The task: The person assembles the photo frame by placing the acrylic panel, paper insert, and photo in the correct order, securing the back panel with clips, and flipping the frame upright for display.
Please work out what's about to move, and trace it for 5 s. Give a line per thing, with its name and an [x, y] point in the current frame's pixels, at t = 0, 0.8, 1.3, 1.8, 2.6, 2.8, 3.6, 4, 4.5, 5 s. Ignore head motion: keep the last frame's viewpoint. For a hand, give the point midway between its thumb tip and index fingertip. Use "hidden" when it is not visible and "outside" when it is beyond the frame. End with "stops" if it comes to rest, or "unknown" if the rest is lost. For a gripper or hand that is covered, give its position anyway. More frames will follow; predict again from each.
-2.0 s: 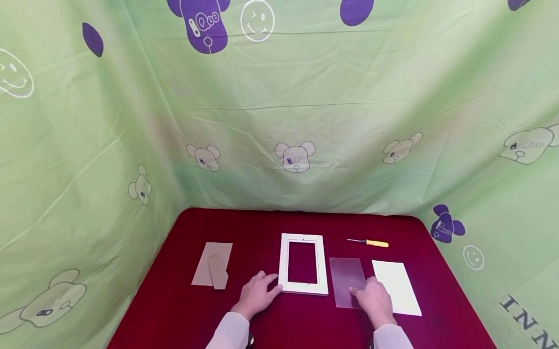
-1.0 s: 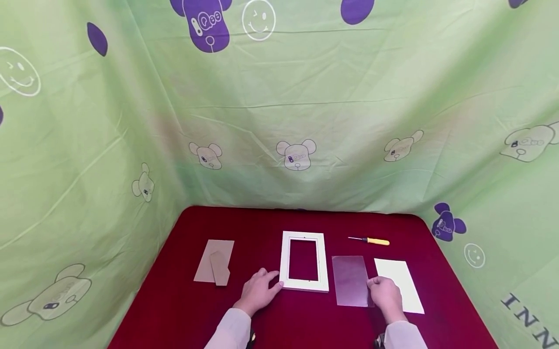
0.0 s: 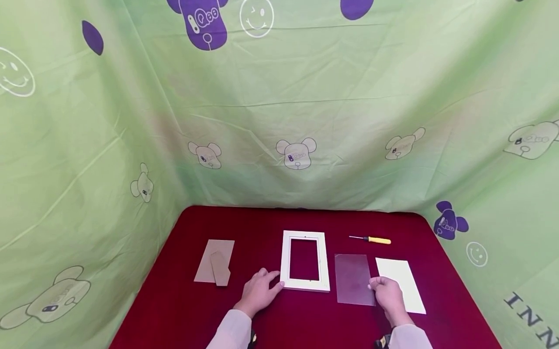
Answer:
clear acrylic panel: [354, 279] [353, 271] [350, 265] [341, 262] [322, 260] [320, 260] [311, 260] [307, 260] stops
right hand: [379, 286] [379, 279] [375, 272] [363, 268] [345, 265] [342, 265] unknown

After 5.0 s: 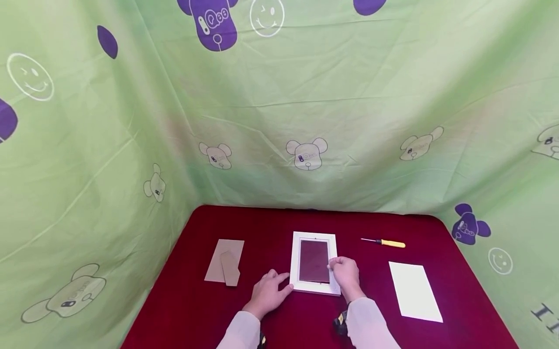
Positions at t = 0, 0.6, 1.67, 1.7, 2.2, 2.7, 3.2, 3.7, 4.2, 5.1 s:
right hand: [337, 265] [336, 266] [336, 263] [336, 263] [337, 264] [337, 265] [337, 265] [344, 261] [358, 261] [387, 274]

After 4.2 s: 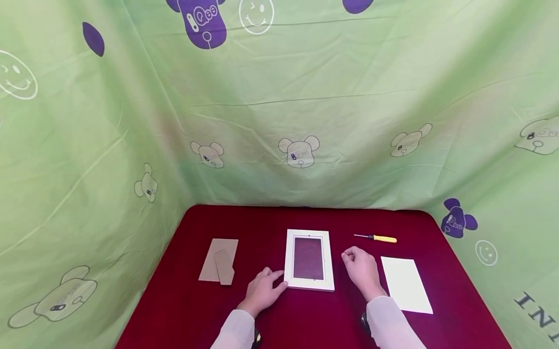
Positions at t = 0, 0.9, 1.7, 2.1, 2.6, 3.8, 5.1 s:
right hand: [351, 257] [378, 269] [398, 272] [402, 274] [411, 279] [426, 286] [421, 292]

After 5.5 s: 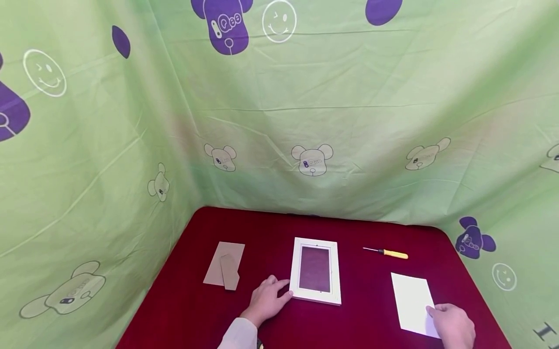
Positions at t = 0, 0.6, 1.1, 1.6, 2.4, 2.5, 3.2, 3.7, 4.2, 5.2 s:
white paper sheet: [416, 303] [412, 303] [412, 299] [410, 297] [408, 294] [407, 294] [397, 290] [389, 283] [377, 278] [362, 273]
right hand: [441, 314] [440, 309] [441, 309] [440, 309] [439, 303] [438, 303] [427, 298] [418, 290] [405, 285] [388, 279]

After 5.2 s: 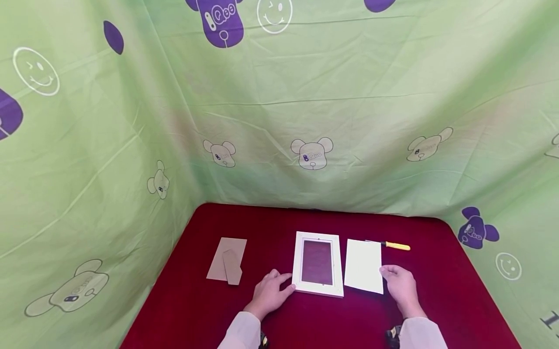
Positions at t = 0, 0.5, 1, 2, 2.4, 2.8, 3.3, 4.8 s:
white paper sheet: [363, 266] [358, 264] [351, 264] [336, 262] [331, 261] [327, 261] [322, 263] [317, 260]
right hand: [390, 272] [383, 270] [376, 268] [361, 266] [356, 265] [351, 265] [346, 266] [340, 263]

